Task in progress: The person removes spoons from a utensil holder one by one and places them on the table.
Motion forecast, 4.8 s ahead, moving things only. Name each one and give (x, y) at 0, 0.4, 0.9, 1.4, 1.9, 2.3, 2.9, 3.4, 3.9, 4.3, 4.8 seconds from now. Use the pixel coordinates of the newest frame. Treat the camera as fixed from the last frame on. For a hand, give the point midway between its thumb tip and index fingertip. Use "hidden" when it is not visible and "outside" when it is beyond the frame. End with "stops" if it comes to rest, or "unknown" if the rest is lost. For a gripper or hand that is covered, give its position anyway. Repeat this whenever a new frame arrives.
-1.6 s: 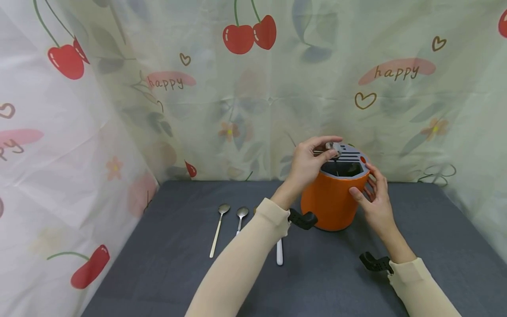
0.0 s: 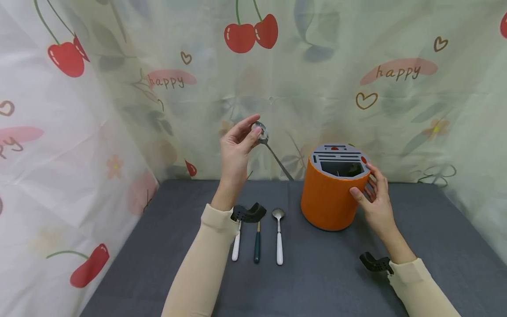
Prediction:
silver metal spoon: (272, 151) (249, 163) (239, 170) (223, 181) (213, 188) (210, 201) (200, 212) (200, 215) (201, 217) stops
left hand: (260, 124) (241, 134) (231, 144) (216, 153) (209, 161) (208, 169) (208, 180) (208, 183) (210, 192) (210, 197) (210, 199)

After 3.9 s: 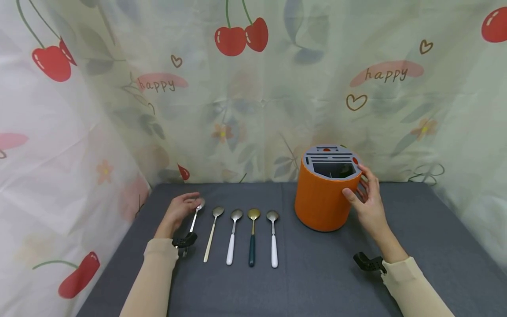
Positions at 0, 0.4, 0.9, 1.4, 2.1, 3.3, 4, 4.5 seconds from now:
left hand: (203, 196) (203, 200) (204, 202) (204, 203) (203, 200) (234, 174) (253, 168) (279, 159)

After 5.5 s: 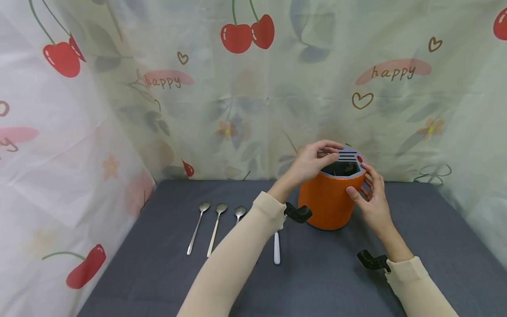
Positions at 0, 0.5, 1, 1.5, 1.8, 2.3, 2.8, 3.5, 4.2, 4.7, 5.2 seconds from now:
black spoon: (349, 168) (349, 168) (353, 167) (347, 159) (345, 157) (336, 148) (308, 139) (262, 149) (236, 169) (220, 179) (198, 189)
left hand: (337, 152) (351, 163) (354, 164) (348, 146) (346, 141) (332, 125) (294, 115) (254, 120) (231, 138) (216, 148) (198, 155)

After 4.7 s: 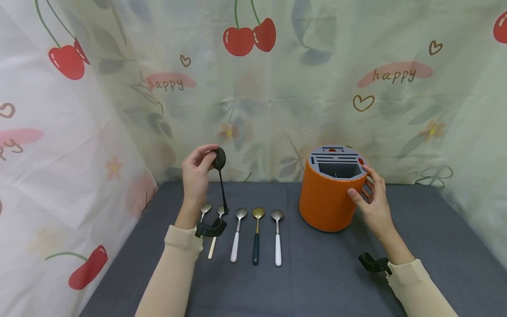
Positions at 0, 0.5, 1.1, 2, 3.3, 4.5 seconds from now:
black spoon: (222, 180) (199, 191) (180, 202) (185, 212) (189, 214) (186, 216)
left hand: (218, 149) (200, 157) (187, 172) (193, 189) (197, 196) (194, 191)

